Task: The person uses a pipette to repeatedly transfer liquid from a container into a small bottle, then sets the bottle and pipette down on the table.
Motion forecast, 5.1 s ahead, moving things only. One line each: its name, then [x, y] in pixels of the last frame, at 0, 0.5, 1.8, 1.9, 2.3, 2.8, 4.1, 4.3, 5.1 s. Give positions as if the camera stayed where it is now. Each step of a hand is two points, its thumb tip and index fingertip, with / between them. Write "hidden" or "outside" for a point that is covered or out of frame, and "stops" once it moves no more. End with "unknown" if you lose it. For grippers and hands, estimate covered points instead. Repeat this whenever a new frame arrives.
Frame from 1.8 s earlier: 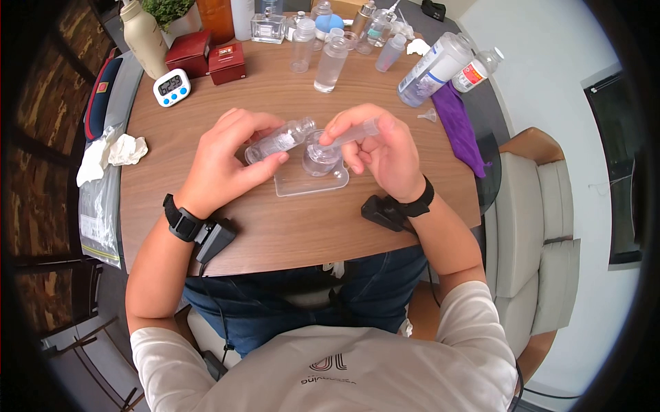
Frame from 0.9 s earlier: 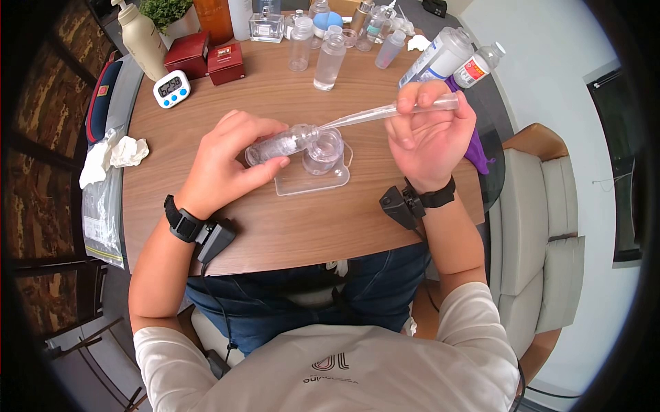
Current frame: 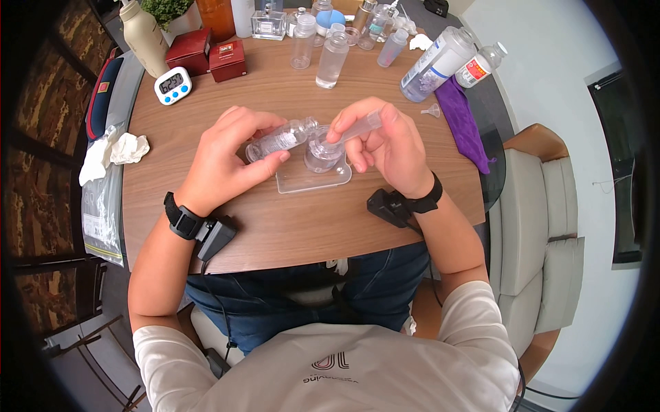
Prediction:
clear plastic pipette: [351, 132] [351, 131] [389, 112] [398, 116] [350, 139] [349, 138] [394, 115] [405, 124] [351, 139]
right hand: [384, 102]/[340, 127] [386, 101]/[342, 128] [466, 93]/[429, 106] [473, 93]/[441, 107] [386, 111]/[344, 140] [385, 111]/[343, 139] [478, 98]/[439, 115] [479, 100]/[437, 122] [389, 114]/[345, 140]

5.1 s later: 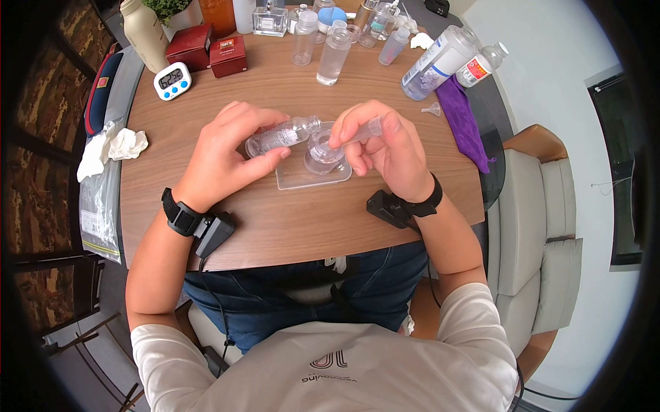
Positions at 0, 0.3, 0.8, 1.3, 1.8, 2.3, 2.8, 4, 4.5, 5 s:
small clear plastic bottle: [283, 136] [282, 136] [285, 140] [284, 138] [283, 137] [283, 136] [283, 137] [285, 139] [279, 137] [271, 129]
clear plastic pipette: [353, 135] [362, 135] [398, 110] [392, 110] [354, 136] [351, 134] [356, 134] [393, 115] [349, 134] [349, 134]
right hand: [391, 110]/[346, 136] [403, 104]/[366, 132] [473, 91]/[448, 110] [474, 93]/[436, 109] [395, 110]/[357, 135] [384, 110]/[346, 136] [397, 102]/[359, 131] [474, 95]/[436, 107] [391, 103]/[345, 125] [401, 103]/[350, 125]

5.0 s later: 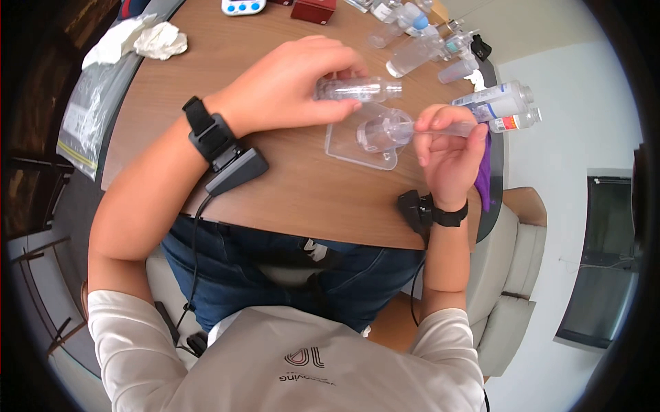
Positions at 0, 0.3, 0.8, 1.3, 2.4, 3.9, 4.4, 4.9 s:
small clear plastic bottle: [359, 90] [357, 89] [358, 90] [362, 111] stops
clear plastic pipette: [431, 130] [431, 128] [433, 130] [483, 137] [465, 134] [468, 133] [468, 126] [475, 130]
left hand: [350, 103]/[358, 75] [349, 102]/[357, 72] [351, 105]/[360, 76] [354, 124]/[370, 99] [354, 116]/[366, 89] stops
right hand: [488, 126]/[437, 123] [488, 122]/[439, 126] [486, 119]/[439, 129] [540, 150]/[522, 155] [534, 152]/[503, 146] [530, 138]/[507, 144] [535, 144]/[511, 144] [538, 147]/[516, 147]

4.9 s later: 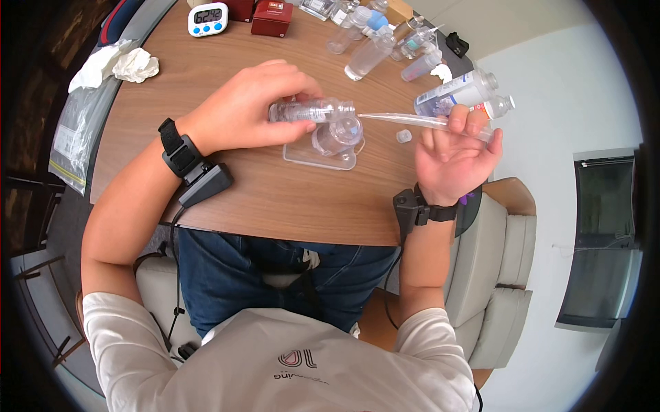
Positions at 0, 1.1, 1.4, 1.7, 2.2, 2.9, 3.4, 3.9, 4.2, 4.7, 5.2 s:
small clear plastic bottle: [311, 111] [311, 108] [310, 108] [312, 115] [311, 115] [311, 107] [312, 108] [308, 116] [312, 116] [308, 104] [286, 100]
clear plastic pipette: [428, 122] [379, 125] [423, 129] [422, 121] [417, 122] [379, 125] [382, 124] [434, 131] [427, 124] [423, 115] [386, 110]
left hand: [303, 124]/[315, 98] [303, 121]/[312, 93] [302, 121]/[313, 94] [303, 126]/[316, 100] [302, 126]/[316, 102] [303, 120]/[314, 94] [306, 120]/[317, 94] [299, 127]/[313, 102] [300, 128]/[316, 105] [300, 116]/[313, 90] [285, 111]/[296, 86]
right hand: [500, 131]/[471, 132] [428, 113]/[382, 123] [490, 133]/[455, 141] [498, 136]/[471, 139] [495, 134]/[461, 134] [435, 112]/[381, 114] [421, 108]/[379, 115] [487, 130]/[458, 137] [484, 128]/[455, 132] [453, 114]/[432, 104] [407, 108]/[392, 96]

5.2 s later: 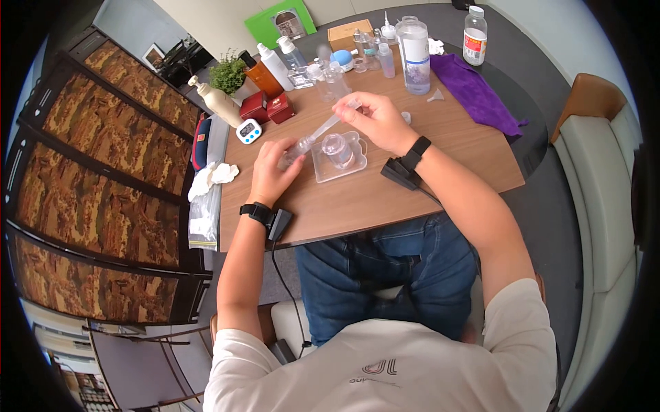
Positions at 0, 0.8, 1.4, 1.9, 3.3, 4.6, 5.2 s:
small clear plastic bottle: [295, 151] [288, 152] [287, 152] [279, 146] [290, 158] [295, 167] [302, 176]
clear plastic pipette: [334, 119] [332, 114] [331, 117] [354, 118] [342, 120] [329, 132] [334, 130]
left hand: [300, 157]/[294, 142] [294, 159]/[286, 145] [293, 158]/[283, 145] [285, 153]/[276, 143] [294, 164]/[286, 152] [299, 176]/[294, 164] [307, 182]/[301, 166]
right hand: [340, 109]/[336, 108] [350, 101]/[342, 103] [345, 105]/[339, 107] [364, 85]/[360, 97] [338, 117]/[339, 116] [335, 104]/[326, 127] [375, 86]/[348, 108]

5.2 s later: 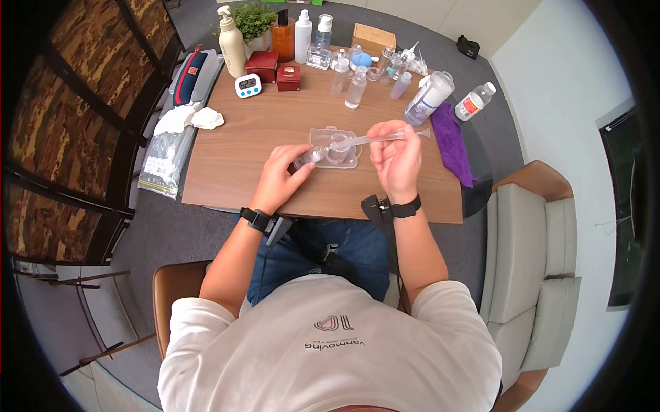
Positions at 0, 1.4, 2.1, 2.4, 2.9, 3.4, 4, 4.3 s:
clear plastic pipette: [366, 139] [350, 137] [350, 138] [368, 137] [362, 143] [361, 143] [351, 136] [350, 138]
right hand: [413, 125]/[387, 130] [371, 119]/[348, 133] [366, 123]/[347, 136] [401, 122]/[374, 132] [399, 133]/[370, 140] [404, 134]/[373, 141] [365, 122]/[347, 137] [364, 126]/[346, 140]

